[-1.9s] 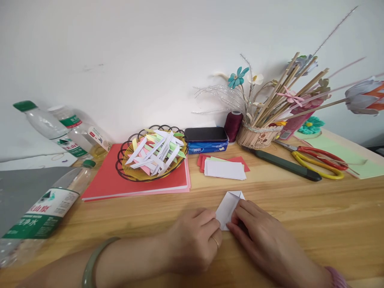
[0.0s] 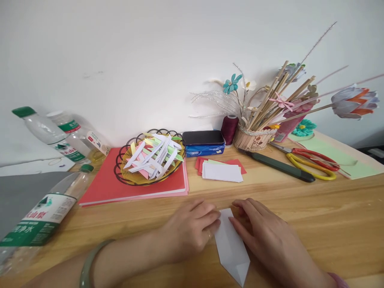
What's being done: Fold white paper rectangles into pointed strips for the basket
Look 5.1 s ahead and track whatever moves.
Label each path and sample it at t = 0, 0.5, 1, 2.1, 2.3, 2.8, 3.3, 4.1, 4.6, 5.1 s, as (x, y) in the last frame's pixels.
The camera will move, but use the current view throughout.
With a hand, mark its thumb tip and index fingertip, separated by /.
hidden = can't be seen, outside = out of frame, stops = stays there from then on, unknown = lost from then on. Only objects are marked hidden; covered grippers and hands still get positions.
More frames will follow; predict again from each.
white paper folded into a pointed strip: (231, 245) (230, 248) (230, 249) (233, 249) (232, 248) (233, 248) (233, 249) (223, 215) (225, 213) (225, 212)
left hand: (218, 227)/(219, 224) (216, 227)/(220, 222) (217, 226)/(215, 227) (223, 227)/(218, 225) (224, 227)/(223, 218) (217, 229)/(222, 224) (216, 229)/(223, 226) (213, 225)/(212, 227) (217, 218)/(217, 224) (216, 217)/(214, 220)
right hand: (235, 216)/(235, 215) (236, 224)/(229, 229) (241, 232)/(225, 229) (233, 225)/(222, 223) (237, 224)/(218, 211) (247, 237)/(233, 229) (253, 235)/(242, 239) (237, 226)/(230, 225) (243, 219)/(240, 228) (241, 214)/(242, 223)

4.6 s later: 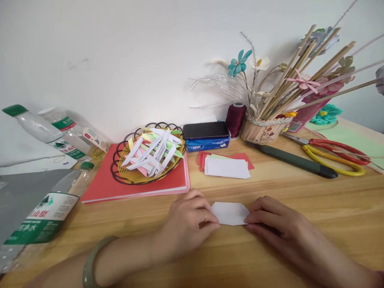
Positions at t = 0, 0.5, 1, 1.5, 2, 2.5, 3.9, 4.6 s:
left hand: (220, 220)/(220, 226) (220, 217)/(217, 221) (220, 223)/(215, 221) (219, 225)/(217, 226) (215, 219)/(214, 223) (214, 219)/(212, 224) (213, 246)/(213, 237) (206, 215)/(212, 204)
right hand: (250, 222)/(247, 230) (248, 216)/(249, 225) (246, 216)/(249, 225) (247, 216)/(250, 225) (249, 209)/(250, 221) (251, 212)/(252, 225) (277, 259)/(245, 233) (263, 261)/(243, 239)

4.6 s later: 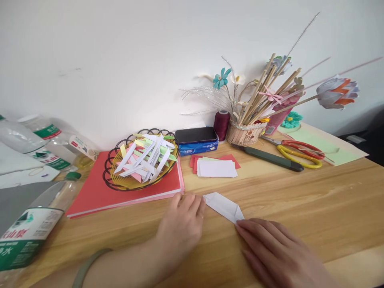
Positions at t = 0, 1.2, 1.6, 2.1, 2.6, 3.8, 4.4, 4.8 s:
white paper folded into a pointed strip: (224, 207) (215, 202) (212, 199) (211, 197) (212, 198) (212, 197) (208, 199) (208, 199)
left hand: (201, 213)/(205, 202) (206, 209)/(203, 214) (200, 204)/(201, 209) (198, 201)/(200, 206) (199, 201)/(199, 206) (202, 201)/(209, 200) (201, 204)/(210, 200) (189, 208)/(209, 199)
right hand: (252, 247)/(235, 230) (231, 206)/(222, 201) (226, 199)/(223, 203) (224, 192)/(225, 200) (225, 195)/(226, 203) (222, 198)/(217, 196) (227, 212)/(207, 199) (228, 213)/(206, 198)

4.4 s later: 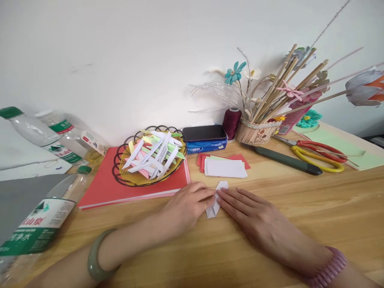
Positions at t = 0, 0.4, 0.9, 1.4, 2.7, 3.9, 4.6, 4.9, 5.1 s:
white paper folded into a pointed strip: (216, 200) (217, 200) (216, 198) (218, 194) (219, 208) (221, 209) (222, 209) (221, 206) (220, 203)
left hand: (209, 205)/(219, 201) (197, 207)/(217, 200) (204, 216)/(218, 212) (210, 220)/(218, 210) (201, 217)/(223, 218) (211, 243)/(226, 237) (217, 210)/(214, 214) (212, 203)/(216, 206) (208, 200)/(214, 203)
right hand: (237, 214)/(216, 200) (237, 215)/(215, 199) (238, 208)/(220, 191) (236, 209)/(220, 189) (235, 222)/(216, 203) (234, 220)/(222, 188) (235, 213)/(233, 216) (231, 198)/(235, 204) (230, 194)/(233, 200)

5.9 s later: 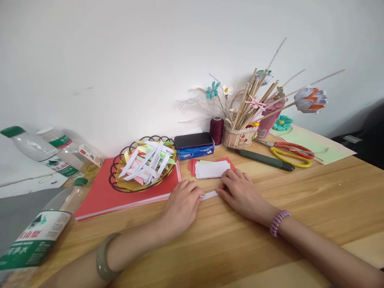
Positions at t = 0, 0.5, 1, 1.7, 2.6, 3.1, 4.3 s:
white paper folded into a pointed strip: (209, 195) (214, 192) (213, 192) (210, 193) (204, 193) (201, 201) hidden
left hand: (200, 196)/(204, 197) (201, 199)/(206, 192) (199, 199)/(199, 200) (197, 200)/(197, 201) (193, 196)/(195, 201) (197, 202)/(200, 205) (155, 160)/(153, 153)
right hand: (219, 187)/(223, 192) (222, 184)/(230, 188) (225, 184)/(224, 185) (232, 207)/(218, 189) (210, 193)/(214, 199) (209, 202)/(210, 208) (234, 163)/(232, 168)

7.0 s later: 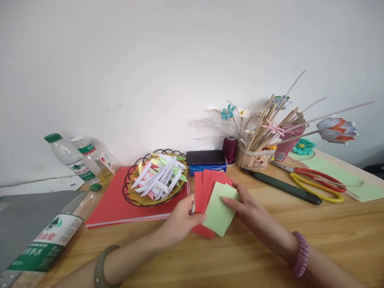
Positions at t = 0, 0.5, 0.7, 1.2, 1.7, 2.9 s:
stack of white, red and green paper rectangles: (214, 203) (214, 203) (244, 168) (220, 193) (221, 185) (221, 185)
white paper rectangle: hidden hidden hidden hidden (218, 182) (232, 228)
left hand: (215, 217)/(214, 200) (217, 222)/(216, 207) (213, 229)/(216, 224) (212, 234)/(221, 238) (211, 233)/(220, 238) (214, 231)/(221, 224)
right hand: (222, 193)/(220, 182) (217, 201)/(208, 194) (243, 189)/(234, 173) (232, 205)/(225, 189) (230, 187)/(224, 184) (247, 226)/(248, 236)

